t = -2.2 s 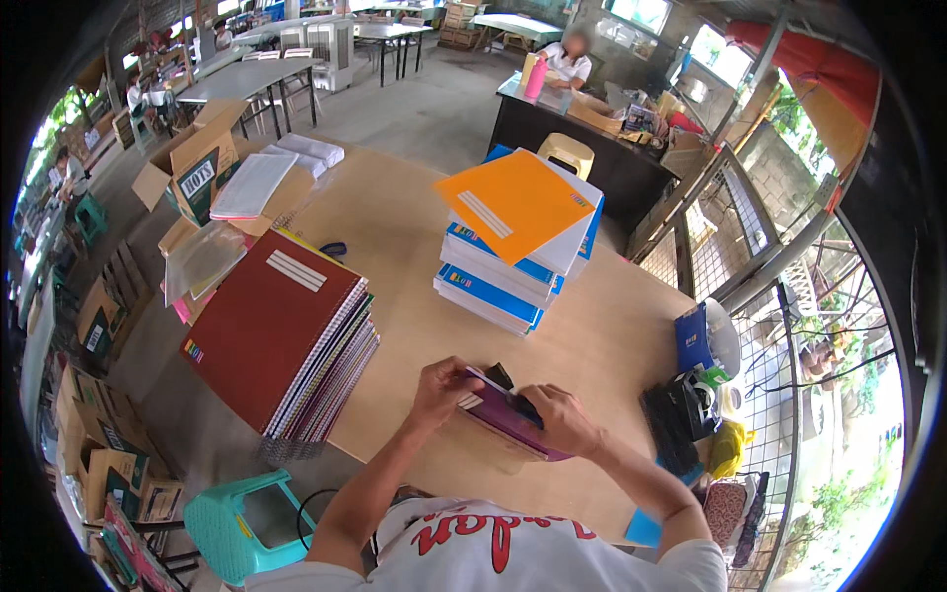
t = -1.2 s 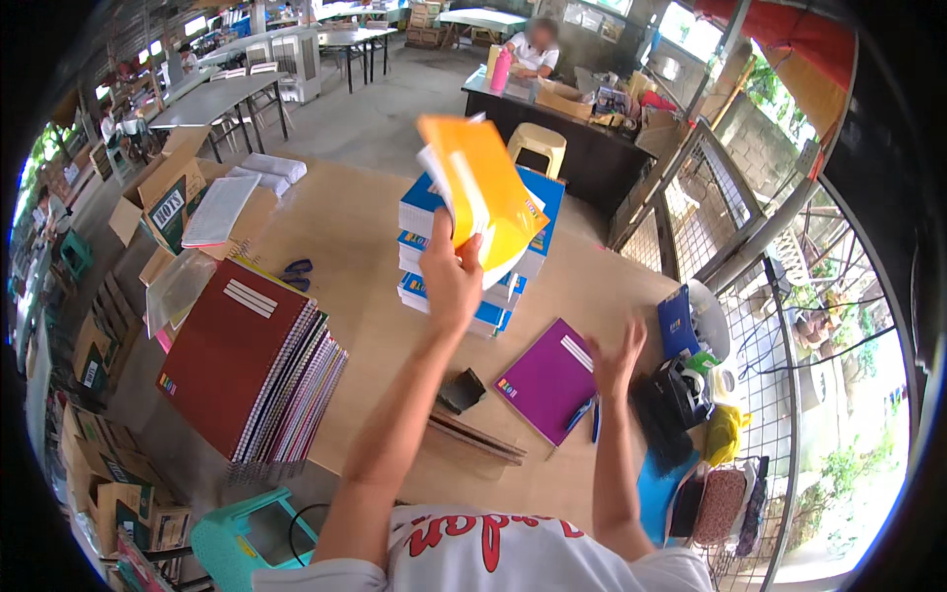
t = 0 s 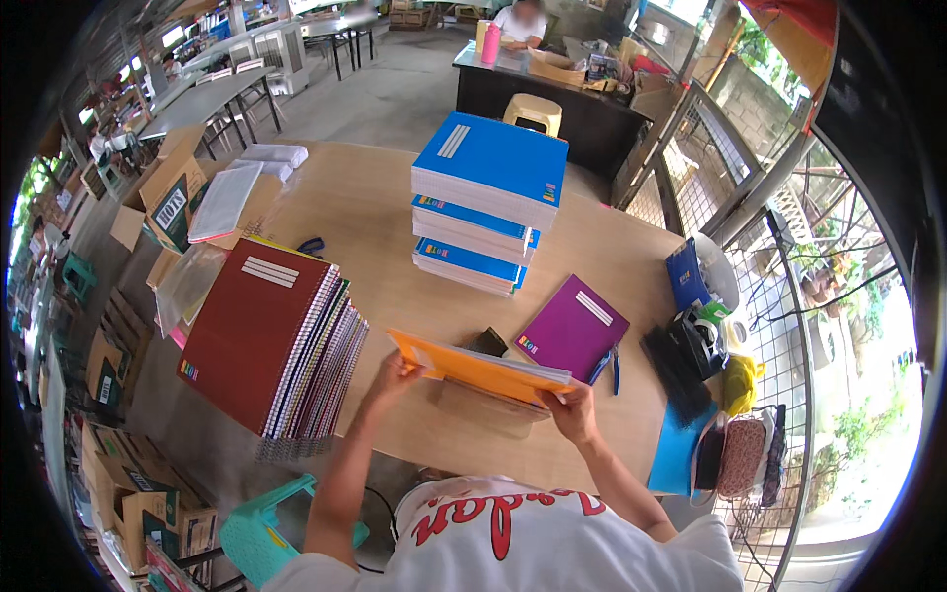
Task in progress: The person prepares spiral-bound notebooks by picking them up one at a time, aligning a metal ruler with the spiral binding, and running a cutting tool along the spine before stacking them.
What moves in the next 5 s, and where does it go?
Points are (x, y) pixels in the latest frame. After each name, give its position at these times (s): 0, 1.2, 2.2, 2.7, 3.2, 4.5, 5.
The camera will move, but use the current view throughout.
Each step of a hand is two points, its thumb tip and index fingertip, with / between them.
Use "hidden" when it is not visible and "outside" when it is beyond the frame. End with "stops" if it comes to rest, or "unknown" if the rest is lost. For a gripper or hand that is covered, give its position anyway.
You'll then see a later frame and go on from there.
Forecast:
orange notebook: (482, 370) (517, 365) (516, 368) (515, 375) (513, 379) (515, 366) (511, 370)
black spiral coil: hidden hidden (638, 402) (649, 393) (643, 388) (642, 395) (620, 407)
left hand: (422, 372)/(419, 347) (566, 382)/(577, 375) (562, 393)/(570, 387) (560, 409)/(568, 402) (558, 418)/(565, 411) (567, 388)/(572, 381) (578, 406)/(577, 397)
right hand: (536, 393)/(537, 382) (660, 369)/(665, 364) (600, 390)/(595, 377) (593, 403)/(590, 395) (589, 419)/(584, 413) (587, 392)/(591, 373) (584, 360)/(590, 329)

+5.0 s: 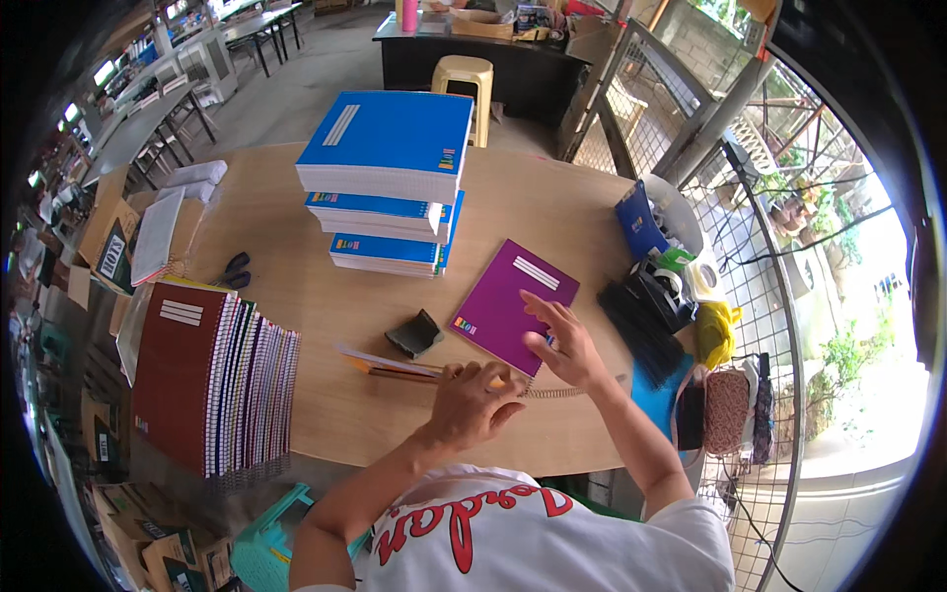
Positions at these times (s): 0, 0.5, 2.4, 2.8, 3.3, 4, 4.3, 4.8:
orange notebook: (426, 371) (431, 372) (448, 377) (420, 376) (422, 366) (444, 364) stops
dark green rubber pad: (414, 334) (432, 328) (487, 343) (450, 348) (429, 326) (408, 318) (417, 318) (417, 318)
black spiral coil: (565, 392) (557, 403) (515, 381) (507, 392) (455, 372) (452, 354) stops
left hand: (516, 396)/(513, 387) (526, 405)/(519, 391) (444, 371)/(426, 351) (406, 361)/(369, 340) (409, 362)/(368, 336) (412, 365)/(360, 317) (382, 353)/(362, 325) (376, 341)/(368, 338)
right hand: (514, 345)/(517, 307) (434, 350)/(437, 314) (489, 336)/(464, 330) (463, 346)/(440, 328) (433, 345)/(416, 329) (395, 331)/(387, 320) (445, 325)/(438, 298) (574, 350)/(585, 335)

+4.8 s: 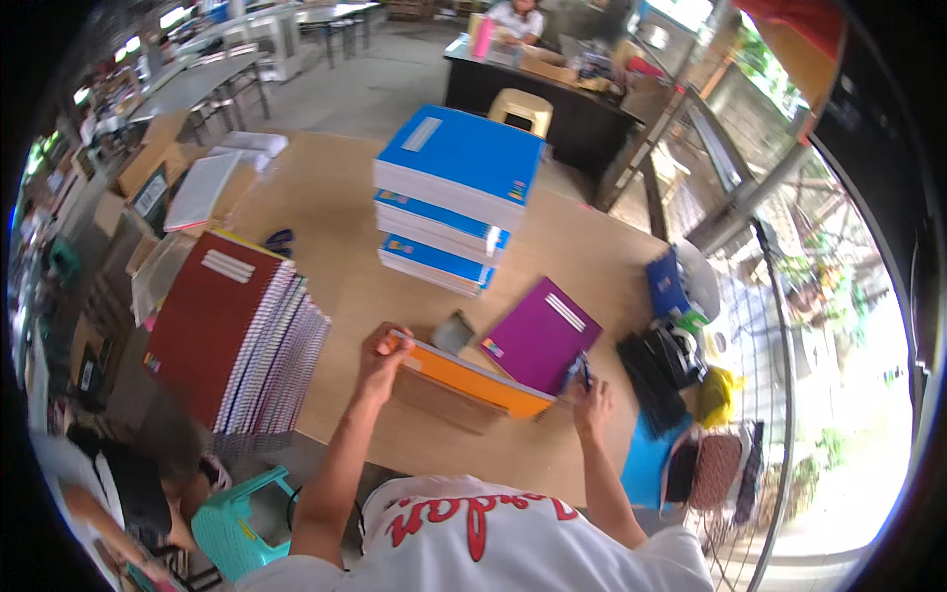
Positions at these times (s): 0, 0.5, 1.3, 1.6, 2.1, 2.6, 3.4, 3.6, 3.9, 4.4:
purple spiral notebook: (542, 336) (542, 336) (542, 336) (542, 336) (542, 336) (543, 374) (306, 260) (225, 294) (232, 308) (216, 309)
orange notebook: (473, 379) (481, 380) (477, 379) (478, 377) (473, 376) (512, 344) (180, 335) (178, 393) (178, 393) hidden
blue-handled pliers: (580, 371) (621, 400) (415, 275) (408, 296) (570, 316) (592, 396) stops
black spiral coil: (481, 369) (491, 366) (495, 367) (496, 366) (486, 360) (529, 298) hidden hidden hidden hidden
left hand: (415, 341)/(407, 337) (427, 334)/(420, 332) (425, 334)/(426, 330) (426, 335)/(427, 330) (420, 338)/(410, 311) (485, 319)/(505, 296) (166, 308)/(164, 286) (148, 331)/(159, 318) (150, 334)/(156, 315) (140, 337)/(149, 323)
right hand: (585, 391)/(598, 378) (614, 397)/(625, 387) (443, 311)/(425, 297) (440, 316)/(424, 305) (557, 326)/(565, 312) (588, 355)/(612, 364) (400, 283)/(446, 177) (247, 311)/(274, 258) (276, 254)/(297, 236) (267, 239)/(277, 243)

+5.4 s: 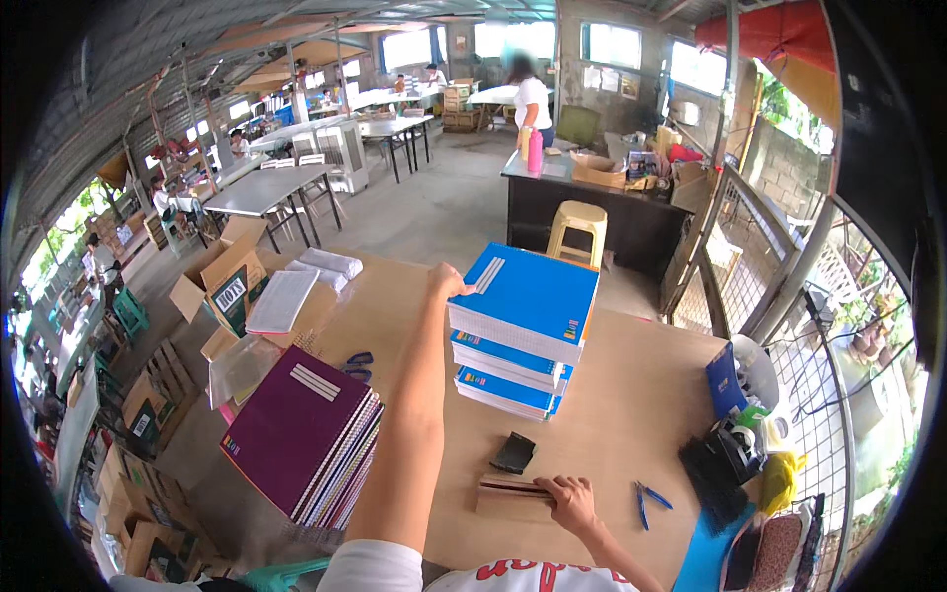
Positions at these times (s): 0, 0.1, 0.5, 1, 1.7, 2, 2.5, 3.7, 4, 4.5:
blue notebook: (525, 292) (523, 296) (542, 255) (535, 395) (500, 471) (539, 480) (530, 490) (520, 492) (518, 498) (523, 491)
left hand: (480, 286)/(462, 285) (468, 291)/(452, 285) (481, 244)/(470, 231) (460, 405)/(450, 376) (456, 483)/(450, 462) (480, 490)/(474, 461) (578, 512)/(591, 495) (584, 519)/(593, 512) (571, 533)/(584, 528) (594, 513)/(596, 509)
right hand: (551, 500)/(540, 481) (547, 505)/(535, 483) (596, 412)/(627, 367) (582, 415)/(588, 408) (543, 477)/(542, 466) (563, 508)/(569, 491) (669, 482)/(675, 471) (618, 514)/(615, 506) (610, 530)/(608, 526) (616, 519)/(615, 511)

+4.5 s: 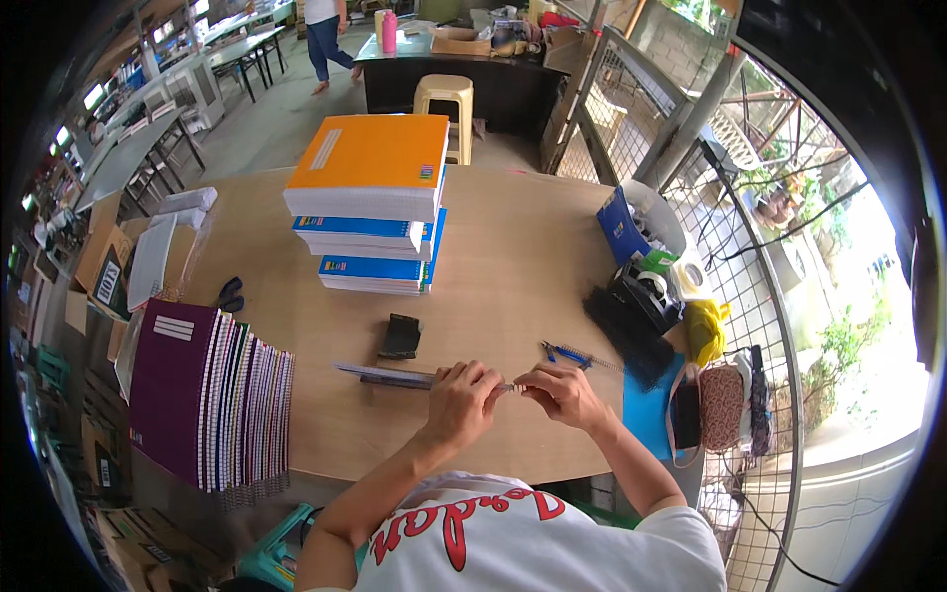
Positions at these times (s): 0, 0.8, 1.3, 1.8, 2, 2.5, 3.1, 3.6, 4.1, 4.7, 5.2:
dark green rubber pad: (400, 336) (400, 336) (404, 333) (483, 337) (529, 330) (547, 379) (526, 390) (522, 403) (560, 347) (541, 366) (525, 351)
black spiral coil: (570, 370) hidden hidden (537, 414) (544, 421) (536, 407) (538, 418) (538, 425) (542, 425) (545, 415) (541, 406)
left hand: (498, 389)/(499, 384) (505, 384)/(506, 371) (525, 397)/(518, 380) (520, 413)/(515, 397) (519, 417)/(514, 402) (496, 410)/(485, 398) (496, 418)/(490, 405) (493, 421)/(487, 405) (522, 423)/(520, 412) (500, 413)/(497, 403) (492, 409)/(492, 401)
right hand: (527, 391)/(521, 382) (525, 380)/(525, 370) (423, 351)/(405, 329) (479, 347)/(466, 328) (533, 325)/(520, 324) (538, 395)/(518, 378) (533, 408)/(510, 388) (537, 411)/(510, 388) (577, 364)/(551, 339) (542, 386)/(533, 357) (509, 412)/(511, 402)

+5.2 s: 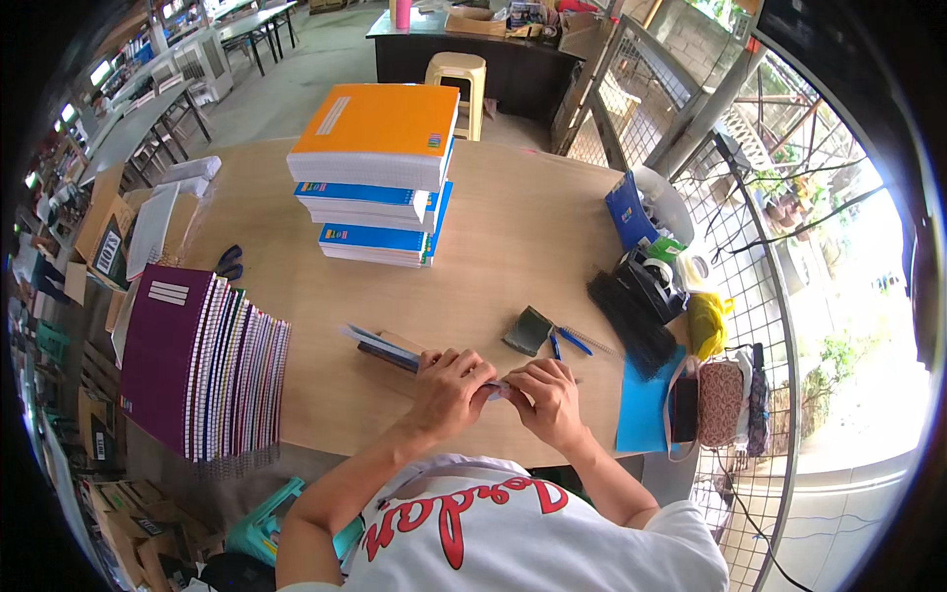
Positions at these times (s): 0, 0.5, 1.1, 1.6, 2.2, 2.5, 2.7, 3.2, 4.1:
blue notebook: (414, 360) (416, 361) (416, 363) (427, 365) (436, 368) (437, 367) (435, 368) (443, 371) (442, 373)
dark green rubber pad: (527, 330) (527, 330) (526, 371) (526, 365) (509, 354) (505, 364) (497, 364) (495, 349) (454, 338)
black spiral coil: (540, 388) (582, 388) (546, 405) (551, 403) (545, 400) (543, 404) (542, 398) (524, 396) (499, 384)
left hand: (489, 387)/(490, 379) (489, 391)/(492, 382) (486, 397)/(482, 382) (488, 397)/(485, 374) (465, 385)/(454, 368) (465, 386)/(456, 368) (464, 387)/(457, 367) (453, 379)/(438, 352) (427, 365)/(394, 335)
right hand: (507, 392)/(510, 381) (508, 394)/(511, 377) (553, 376)/(520, 362) (543, 385)/(514, 368) (524, 373)/(507, 350) (527, 382)/(498, 364) (516, 385)/(493, 364) (502, 368)/(482, 345) (482, 365)/(454, 340)

